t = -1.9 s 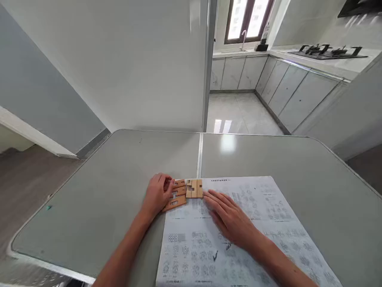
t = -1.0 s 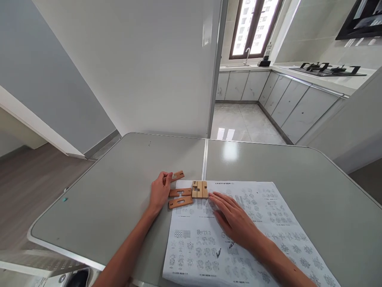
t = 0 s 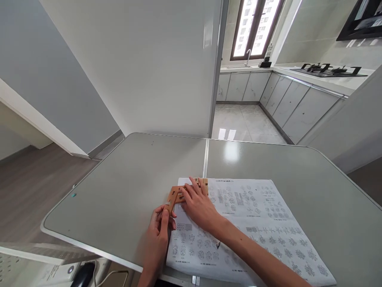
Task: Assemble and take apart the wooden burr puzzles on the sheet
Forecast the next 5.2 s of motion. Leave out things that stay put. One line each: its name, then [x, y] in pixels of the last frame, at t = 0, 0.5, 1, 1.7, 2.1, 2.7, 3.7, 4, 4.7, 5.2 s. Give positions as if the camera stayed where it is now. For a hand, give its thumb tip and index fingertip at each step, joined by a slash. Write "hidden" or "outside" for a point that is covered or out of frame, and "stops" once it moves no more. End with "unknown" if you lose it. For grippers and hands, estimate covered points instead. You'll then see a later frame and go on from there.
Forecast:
dark wooden slat with side notch: [173, 203] [168, 205] [192, 207] [206, 211] [213, 199] [216, 195] [215, 199] [219, 197] stops
dark wooden slat with slot: [180, 199] [193, 228] [224, 216] [224, 215] [219, 190] [224, 186] [220, 189] [213, 195] stops
dark wooden slat with side notch: [178, 191] [194, 217] [229, 207] stops
left hand: [168, 210]/[170, 211] [165, 212]/[167, 213] [189, 214]/[189, 214] [199, 219]/[202, 219] [208, 202]/[208, 204] [211, 196]/[212, 200] [214, 199]/[214, 203] [216, 200]/[215, 204] [214, 198]/[211, 204] [213, 199]/[211, 204]
right hand: [184, 202]/[180, 191] [199, 229]/[193, 219] [233, 220]/[230, 210] [231, 218]/[230, 222] [225, 197]/[216, 194] [229, 199]/[225, 182] [227, 204]/[222, 186] [222, 211]/[215, 191] stops

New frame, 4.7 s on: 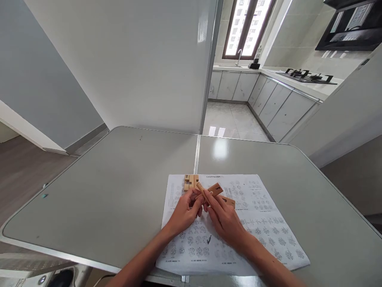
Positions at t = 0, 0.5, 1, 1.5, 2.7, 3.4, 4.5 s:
dark wooden slat with side notch: [211, 193] [210, 192] [211, 190] [211, 191] [210, 192] [219, 209] [222, 216]
dark wooden slat with slot: [203, 191] [203, 191] [203, 193] [203, 191] [204, 195] [212, 205] [212, 214]
dark wooden slat with side notch: [226, 203] [226, 203] [226, 203] [226, 203] [228, 187] [246, 187] [231, 199]
left hand: [205, 195]/[202, 201] [204, 196]/[202, 201] [204, 194]/[203, 199] [204, 194]/[201, 199] [202, 193]/[201, 197] [210, 202]/[210, 206] [213, 208]/[213, 212]
right hand: [210, 208]/[205, 189] [210, 208]/[204, 189] [212, 207]/[209, 187] [211, 208]/[206, 189] [227, 187]/[229, 194] [242, 178]/[241, 193] [227, 191]/[219, 191]

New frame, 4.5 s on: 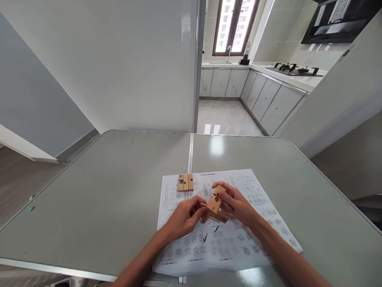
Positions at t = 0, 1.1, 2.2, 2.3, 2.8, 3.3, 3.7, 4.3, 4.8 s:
dark wooden slat with side notch: [216, 214] [214, 214] [217, 213] [216, 214] [213, 214] [207, 226] [225, 171] [240, 170] [240, 171]
dark wooden slat with slot: [207, 214] [205, 215] [213, 212] [213, 211] [213, 211] [210, 217] [227, 171] [241, 170] [242, 172]
dark wooden slat with side notch: [217, 199] [216, 205] [210, 213] [210, 214] [207, 217] [201, 222] [226, 175] [241, 174] [241, 174]
left hand: [207, 207]/[208, 212] [205, 208]/[208, 212] [205, 207]/[208, 210] [205, 207]/[207, 211] [203, 202]/[201, 207] [202, 202]/[202, 210] [184, 190]/[183, 185] [193, 192]/[189, 173] [194, 193]/[189, 173]
right hand: [219, 190]/[212, 190] [215, 194]/[210, 195] [210, 196]/[207, 201] [210, 198]/[207, 203] [210, 199]/[210, 208] [214, 221]/[214, 228] [228, 179]/[227, 187] [239, 172]/[241, 178] [237, 172]/[236, 176]

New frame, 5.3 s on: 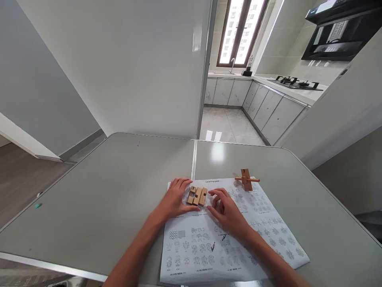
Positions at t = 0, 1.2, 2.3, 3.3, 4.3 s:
light wooden notched block: [192, 195] [194, 188] [205, 199] [200, 204] [200, 185]
light wooden notched block: [203, 197] [215, 197] [213, 200] [205, 214] [217, 211]
left hand: [199, 212]/[196, 185] [198, 189]/[201, 184] [203, 203]/[207, 194] [203, 193]/[202, 196] [194, 181]/[193, 194]
right hand: [210, 207]/[208, 196] [215, 197]/[212, 191] [218, 195]/[212, 207] [215, 204]/[206, 212] [218, 193]/[219, 197]

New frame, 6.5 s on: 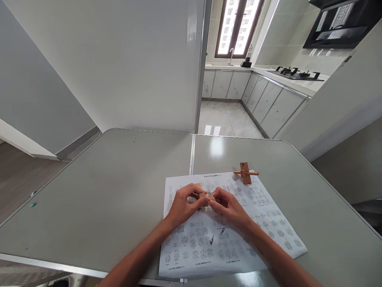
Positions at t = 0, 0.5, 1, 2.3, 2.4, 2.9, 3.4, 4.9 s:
light wooden notched block: [202, 196] [203, 194] [204, 196] [205, 195] [202, 188] [188, 177] [195, 182] [196, 182]
light wooden notched block: hidden hidden hidden hidden hidden [200, 192] [204, 193] [214, 186]
light wooden notched block: [210, 199] [211, 197] [209, 205] [207, 200] [203, 194] [188, 178] [197, 185] [196, 185]
left hand: [209, 197]/[204, 200] [210, 199]/[210, 198] [209, 196]/[212, 193] [214, 213]/[210, 189] [210, 204]/[204, 183] [195, 183]/[189, 172] [204, 192]/[196, 177] [205, 193]/[196, 178]
right hand: [209, 201]/[218, 204] [211, 197]/[221, 204] [212, 195]/[214, 200] [216, 191]/[209, 191] [219, 189]/[208, 186] [206, 206]/[198, 197] [206, 201]/[202, 195] [211, 192]/[206, 186]

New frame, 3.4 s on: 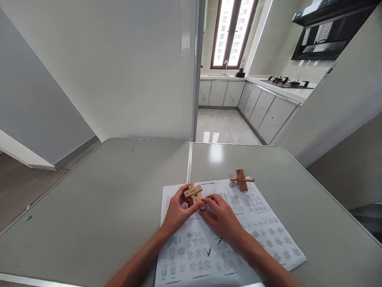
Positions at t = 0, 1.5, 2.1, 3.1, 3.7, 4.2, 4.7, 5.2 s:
light wooden notched block: [193, 191] [193, 191] [194, 191] [197, 196] [197, 196] [198, 196] [197, 196] [201, 200]
light wooden notched block: [202, 203] [211, 195] [212, 192] [208, 199] [208, 198] [208, 201] [207, 200] [206, 204]
light wooden notched block: [195, 194] [194, 195] [195, 195] [199, 200] [199, 201] [200, 201] [199, 201] [203, 207]
left hand: [202, 202]/[194, 186] [202, 202]/[194, 187] [202, 203]/[195, 187] [206, 210]/[200, 191] [207, 210]/[200, 191] [207, 211]/[201, 192] [207, 209]/[200, 190] [210, 218]/[205, 196]
right hand: [204, 211]/[200, 205] [209, 201]/[204, 195] [218, 190]/[207, 194] [207, 203]/[205, 203] [206, 205]/[209, 197] [207, 205]/[214, 204] [210, 205]/[207, 204] [210, 204]/[211, 203]

